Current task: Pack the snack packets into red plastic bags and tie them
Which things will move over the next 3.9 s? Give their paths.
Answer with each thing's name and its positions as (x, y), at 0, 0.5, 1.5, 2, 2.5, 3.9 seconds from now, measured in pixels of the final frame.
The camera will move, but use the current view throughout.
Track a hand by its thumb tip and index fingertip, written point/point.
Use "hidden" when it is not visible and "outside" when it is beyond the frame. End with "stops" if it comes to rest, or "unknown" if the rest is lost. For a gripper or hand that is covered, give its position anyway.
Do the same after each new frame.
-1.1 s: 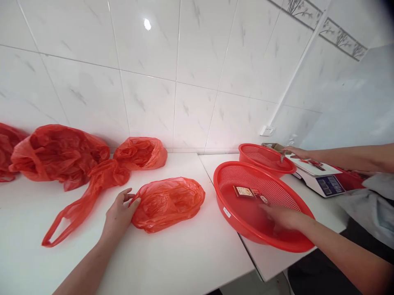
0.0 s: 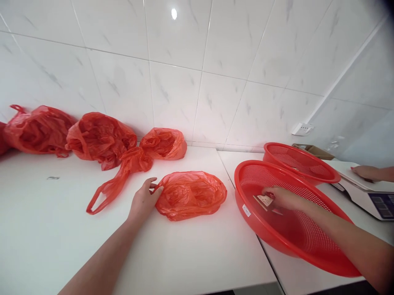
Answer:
cream and maroon snack packet: (267, 182) (261, 177) (179, 197) stops
red flower-patterned snack packet: hidden (269, 170) (192, 194) stops
small red packet with white label: (277, 211) (277, 211) (277, 211) (275, 196) (272, 176) (210, 180)
left hand: (162, 186)/(157, 179) (160, 186)/(157, 179) (160, 187)/(157, 179) (159, 187)/(157, 180) (159, 190)/(156, 181) (196, 213)/(199, 214)

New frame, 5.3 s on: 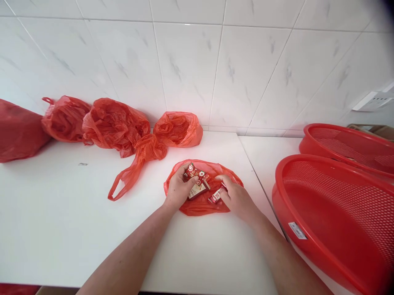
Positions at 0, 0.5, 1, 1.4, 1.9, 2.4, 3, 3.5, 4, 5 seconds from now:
cream and maroon snack packet: hidden (197, 188) (198, 188) (197, 190) hidden hidden hidden (201, 178) stops
red flower-patterned snack packet: hidden (193, 171) (192, 171) (205, 180) (205, 194) (206, 192) (208, 190) (217, 175) (212, 181) (198, 195)
small orange-red candy packet: (207, 178) (208, 178) (212, 175) (217, 169) (203, 179) (201, 177) (206, 177) (208, 177) (209, 177) hidden
right hand: (224, 188)/(216, 179) (217, 180)/(208, 178) (216, 177)/(211, 173) (217, 172)/(214, 170) (208, 182)/(204, 180) (209, 178)/(207, 181) (211, 176)/(211, 173) (217, 175)/(215, 167) unknown

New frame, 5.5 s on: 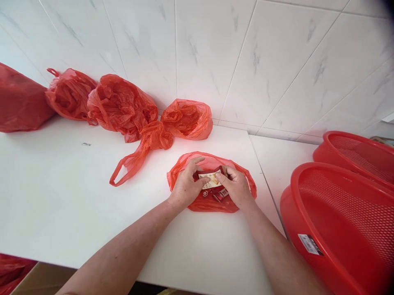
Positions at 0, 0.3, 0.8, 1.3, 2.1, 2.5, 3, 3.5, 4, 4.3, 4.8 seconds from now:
cream and maroon snack packet: (210, 179) (217, 171) (210, 172) (208, 174) (213, 170) (211, 175) (212, 178) (209, 182) (214, 175) (213, 175) (213, 172)
left hand: (207, 179)/(204, 159) (210, 177)/(198, 155) (202, 170)/(193, 154) (205, 172)/(197, 156) (209, 180)/(197, 151) (206, 176)/(199, 153) (209, 179)/(203, 156) (209, 181)/(206, 159) (207, 180)/(202, 156) (206, 178)/(204, 159) (207, 175)/(198, 154)
right hand: (217, 173)/(219, 177) (223, 168)/(223, 173) (216, 173)/(215, 172) (213, 175)/(213, 179) (217, 173)/(213, 172) (216, 173)/(212, 172) (216, 174)/(212, 173) (214, 175)/(212, 178) (221, 170)/(218, 174) (221, 170)/(215, 173) (212, 177)/(208, 172)

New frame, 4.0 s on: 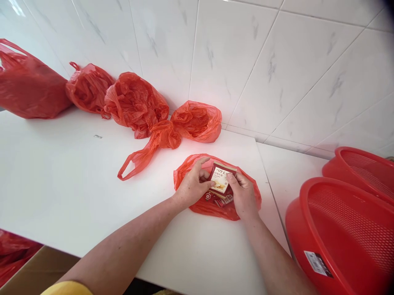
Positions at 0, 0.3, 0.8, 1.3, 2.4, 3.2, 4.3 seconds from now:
cream and maroon snack packet: (220, 179) (220, 179) (220, 176) (204, 167) (208, 178) (204, 180) (206, 183)
red flower-patterned snack packet: (210, 197) (210, 197) (210, 197) (210, 197) (224, 171) (218, 177) (205, 168)
small orange-red candy packet: hidden hidden hidden (219, 178) hidden hidden (226, 174)
left hand: (214, 183)/(210, 159) (213, 182)/(212, 162) (214, 178)/(206, 157) (200, 166)/(196, 150) (216, 181)/(217, 170) (216, 186)/(215, 165) (205, 173)/(206, 164)
right hand: (229, 175)/(225, 179) (229, 175)/(221, 177) (219, 181)/(215, 176) (224, 179)/(220, 177) (227, 178)/(235, 171) (224, 176)/(223, 183) (228, 180)/(227, 169)

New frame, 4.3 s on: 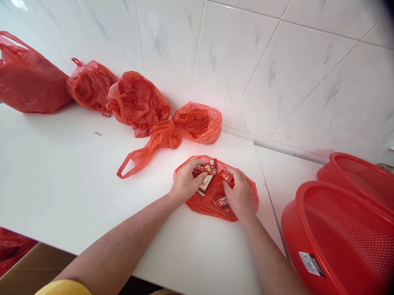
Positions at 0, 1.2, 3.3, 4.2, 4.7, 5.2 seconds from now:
cream and maroon snack packet: (206, 184) hidden (209, 173) stops
red flower-patterned snack packet: (206, 169) (209, 193) hidden hidden hidden (213, 190)
small red packet with white label: (221, 202) hidden (224, 181) (229, 183) (227, 178) (229, 177)
small orange-red candy packet: (225, 175) (213, 180) hidden (210, 188) (207, 184) (209, 182)
left hand: (204, 173)/(206, 165) (211, 183)/(214, 185) unknown
right hand: (227, 181)/(226, 170) (218, 182)/(220, 191) (225, 179)/(224, 177) (229, 177)/(226, 179) stops

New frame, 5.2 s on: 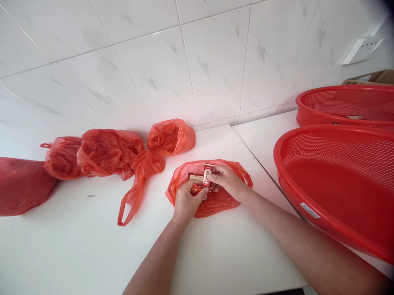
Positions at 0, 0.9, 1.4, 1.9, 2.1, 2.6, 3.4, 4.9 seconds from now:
red flower-patterned snack packet: (206, 194) (206, 194) (206, 194) (206, 194) (206, 194) (206, 194) (206, 194) (190, 177)
small orange-red candy packet: (196, 188) (196, 189) (196, 190) (190, 178) (196, 178) (200, 181) (200, 181) (211, 172)
left hand: (207, 188)/(206, 187) (207, 188)/(205, 189) (207, 188)/(205, 189) (191, 179)/(188, 173) (199, 182)/(194, 179) (201, 185)/(200, 174) (196, 184)/(198, 186) (188, 178)/(188, 173)
right hand: (207, 175)/(208, 177) (206, 176)/(208, 179) (206, 177)/(207, 179) (215, 173)/(210, 167) (209, 178)/(207, 177) (206, 180)/(212, 185) (206, 181)/(212, 187) (212, 169)/(214, 171)

